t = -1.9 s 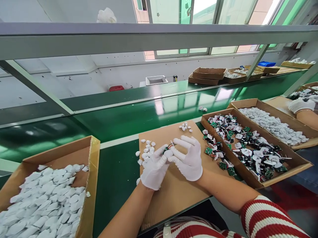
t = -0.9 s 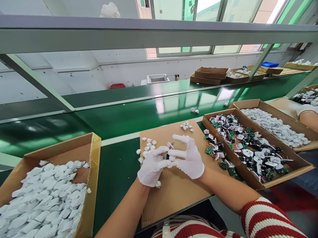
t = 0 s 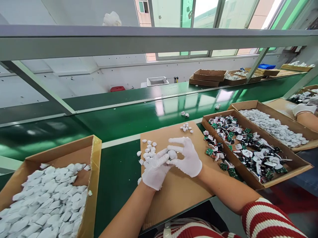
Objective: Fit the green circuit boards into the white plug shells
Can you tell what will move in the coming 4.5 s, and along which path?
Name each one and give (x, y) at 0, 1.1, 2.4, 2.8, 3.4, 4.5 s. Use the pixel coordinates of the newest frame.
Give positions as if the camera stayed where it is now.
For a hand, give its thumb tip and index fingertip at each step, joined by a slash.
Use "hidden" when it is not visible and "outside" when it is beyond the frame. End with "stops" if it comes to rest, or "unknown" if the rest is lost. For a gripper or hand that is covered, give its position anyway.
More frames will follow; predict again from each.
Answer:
green circuit board with white plug shell: (171, 155) (170, 152) hidden (159, 129) stops

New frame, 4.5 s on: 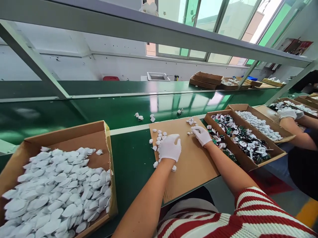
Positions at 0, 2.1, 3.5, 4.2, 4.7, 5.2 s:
green circuit board with wired plug: hidden hidden (190, 137) (167, 124) stops
left hand: (178, 140)/(179, 135) (181, 138)/(180, 134) (192, 140)/(189, 137) (173, 128)/(168, 125) (174, 126)/(169, 127) unknown
right hand: (191, 128)/(190, 129) (214, 131)/(211, 129) (190, 135)/(188, 135) (180, 130)/(177, 128) stops

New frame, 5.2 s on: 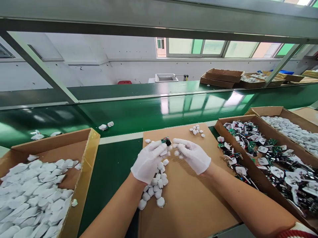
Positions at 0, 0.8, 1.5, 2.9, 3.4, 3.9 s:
green circuit board with wired plug: (161, 138) (161, 139) (164, 143) (168, 152) stops
right hand: (176, 146)/(172, 141) (185, 138)/(182, 135) (180, 145)/(176, 136) (176, 146)/(173, 151) (173, 151)/(174, 152) (175, 146)/(173, 152)

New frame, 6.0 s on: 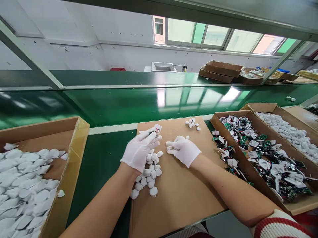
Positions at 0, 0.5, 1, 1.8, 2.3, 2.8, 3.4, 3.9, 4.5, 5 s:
green circuit board with wired plug: (153, 132) (157, 132) (157, 132) (160, 133) (170, 139) (169, 140) (164, 140) (170, 146) stops
white plug shell: hidden (186, 138) (180, 134) (180, 148) (175, 140) (174, 142) (169, 142) hidden hidden (173, 145)
left hand: (156, 132)/(156, 130) (161, 135)/(162, 130) (159, 134)/(162, 128) (158, 131)/(161, 128) (174, 142)/(177, 134) unknown
right hand: (170, 147)/(170, 149) (183, 126)/(179, 126) (181, 126)/(175, 133) (179, 134)/(173, 134) (173, 144)/(175, 142) (174, 146)/(169, 144) (172, 148)/(166, 138) (173, 154)/(172, 146) (172, 154)/(169, 145) (171, 146)/(169, 142)

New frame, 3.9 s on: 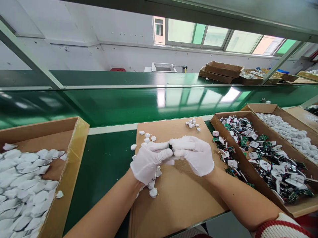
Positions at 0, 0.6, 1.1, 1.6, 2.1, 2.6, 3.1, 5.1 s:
green circuit board with wired plug: (170, 147) (170, 146) (169, 146) (168, 145) (168, 142) (167, 142) (171, 140) (167, 148)
left hand: (177, 149)/(178, 150) (179, 149)/(181, 150) (171, 143)/(177, 144) (170, 142)/(177, 143) (176, 147)/(176, 139) (176, 149)/(173, 139) (169, 140)/(173, 137) (169, 140)/(170, 142)
right hand: (174, 155)/(172, 147) (172, 154)/(169, 146) (171, 147)/(170, 142) (169, 151)/(167, 138) (172, 150)/(169, 140) (171, 149)/(166, 145) (173, 148)/(168, 144) (169, 148)/(168, 134)

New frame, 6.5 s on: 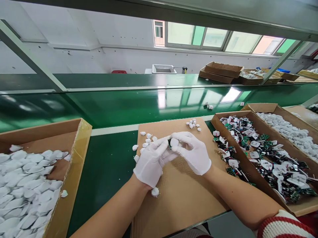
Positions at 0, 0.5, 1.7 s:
green circuit board with wired plug: (170, 143) (172, 142) (174, 153)

